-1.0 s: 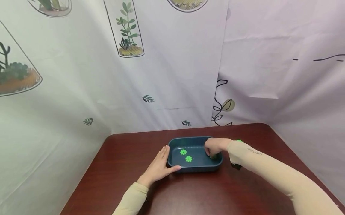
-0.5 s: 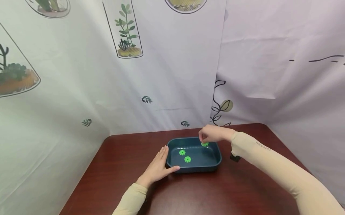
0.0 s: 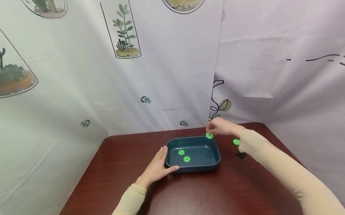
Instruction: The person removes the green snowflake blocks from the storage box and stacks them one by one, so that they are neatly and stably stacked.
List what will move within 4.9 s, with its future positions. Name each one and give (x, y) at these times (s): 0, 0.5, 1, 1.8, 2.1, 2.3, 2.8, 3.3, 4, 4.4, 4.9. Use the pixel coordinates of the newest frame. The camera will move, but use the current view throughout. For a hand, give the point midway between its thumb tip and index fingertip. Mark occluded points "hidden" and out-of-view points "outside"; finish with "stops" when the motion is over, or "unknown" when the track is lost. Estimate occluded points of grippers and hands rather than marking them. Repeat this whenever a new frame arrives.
green snowflake block: (209, 136) (229, 124) (235, 128) (237, 140) stops
right hand: (207, 134) (228, 123) (237, 128) (239, 139) (239, 141) (240, 141) (241, 142) (240, 144) (240, 144) (240, 142) (230, 133)

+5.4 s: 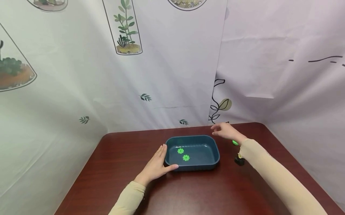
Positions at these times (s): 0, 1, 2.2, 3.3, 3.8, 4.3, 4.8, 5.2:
green snowflake block: (186, 158) (186, 158) (186, 158) (187, 157) (187, 153) (188, 146) (199, 136) (212, 128)
right hand: (211, 132) (187, 149) (185, 159) (185, 159) (185, 154) (186, 146) (197, 135) (212, 127)

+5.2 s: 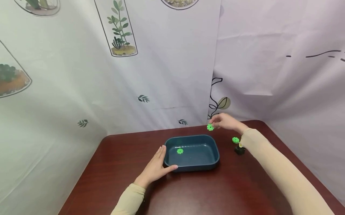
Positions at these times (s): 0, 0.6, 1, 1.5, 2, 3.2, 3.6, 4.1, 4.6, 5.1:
green snowflake block: (210, 127) (231, 122) (236, 131) (236, 137) (236, 138) stops
right hand: (210, 126) (232, 120) (238, 129) (238, 136) (237, 138) (239, 140) (238, 140) (239, 140) (231, 132) (212, 128)

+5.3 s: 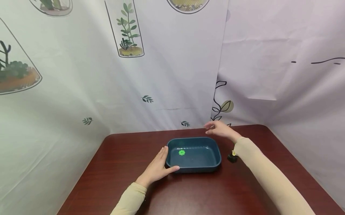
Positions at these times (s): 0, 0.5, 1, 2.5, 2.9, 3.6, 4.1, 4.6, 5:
green snowflake block: (182, 153) (182, 153) (182, 153) (182, 154) (180, 156) (181, 155) (180, 155) (181, 151) (188, 145)
right hand: (204, 131) (192, 139) (185, 147) (179, 157) (179, 159) (179, 158) (178, 156) (178, 152) (186, 145)

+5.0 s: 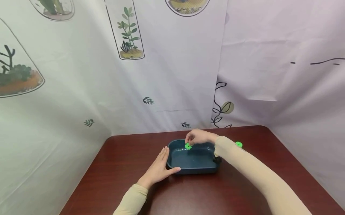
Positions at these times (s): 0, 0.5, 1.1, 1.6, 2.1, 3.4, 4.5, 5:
green snowflake block: (189, 146) (203, 134) (226, 124) (237, 128) (239, 139) (238, 143) hidden (238, 143)
right hand: (186, 146) (202, 133) (226, 121) (238, 126) (240, 138) (241, 142) unknown

